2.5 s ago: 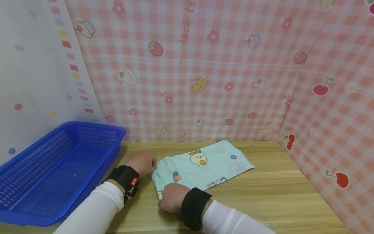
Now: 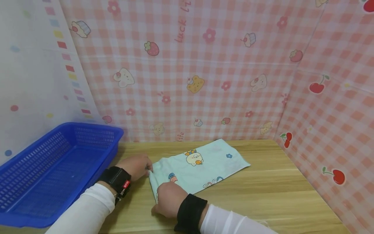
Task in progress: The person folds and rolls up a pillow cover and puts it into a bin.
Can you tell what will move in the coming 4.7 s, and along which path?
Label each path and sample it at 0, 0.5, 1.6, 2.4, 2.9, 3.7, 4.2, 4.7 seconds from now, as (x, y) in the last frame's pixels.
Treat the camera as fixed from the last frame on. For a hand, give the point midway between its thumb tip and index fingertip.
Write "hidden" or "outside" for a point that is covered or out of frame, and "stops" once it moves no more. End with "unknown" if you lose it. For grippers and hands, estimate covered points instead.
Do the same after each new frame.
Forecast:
right hand: (160, 203) (166, 199) (167, 197) (161, 202) (166, 198) (170, 195) (166, 198) (164, 200)

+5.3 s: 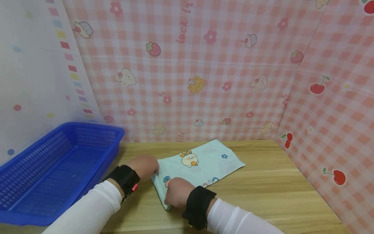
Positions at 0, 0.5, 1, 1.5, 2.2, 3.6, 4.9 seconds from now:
right hand: (169, 197) (168, 195) (162, 194) (157, 197) (162, 198) (167, 194) (169, 195)

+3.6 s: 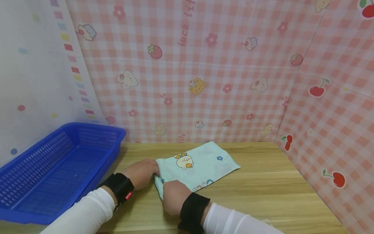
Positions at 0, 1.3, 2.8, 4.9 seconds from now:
left hand: (155, 172) (158, 174) (166, 170) (167, 173)
right hand: (167, 195) (169, 196) (180, 193) (181, 189)

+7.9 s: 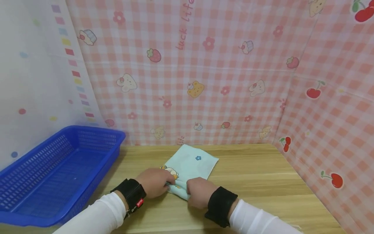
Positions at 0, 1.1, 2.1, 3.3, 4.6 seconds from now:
light blue cartoon-print pillow cover: (188, 170) (184, 183) (183, 181) (183, 179) (181, 178)
left hand: (171, 185) (168, 206) (166, 198) (164, 195) (163, 195)
right hand: (191, 194) (209, 204) (207, 197) (202, 197) (204, 195)

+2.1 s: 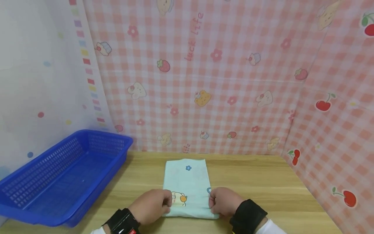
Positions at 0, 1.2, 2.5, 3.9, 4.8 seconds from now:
left hand: (170, 205) (168, 202) (167, 202) (165, 196) (166, 199)
right hand: (212, 206) (206, 206) (208, 205) (206, 199) (207, 203)

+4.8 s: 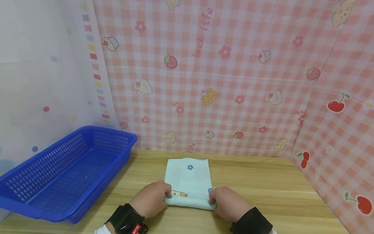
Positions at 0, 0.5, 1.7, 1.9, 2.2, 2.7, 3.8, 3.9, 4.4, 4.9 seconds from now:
left hand: (170, 199) (169, 197) (169, 197) (168, 198) (168, 197) (169, 193) stops

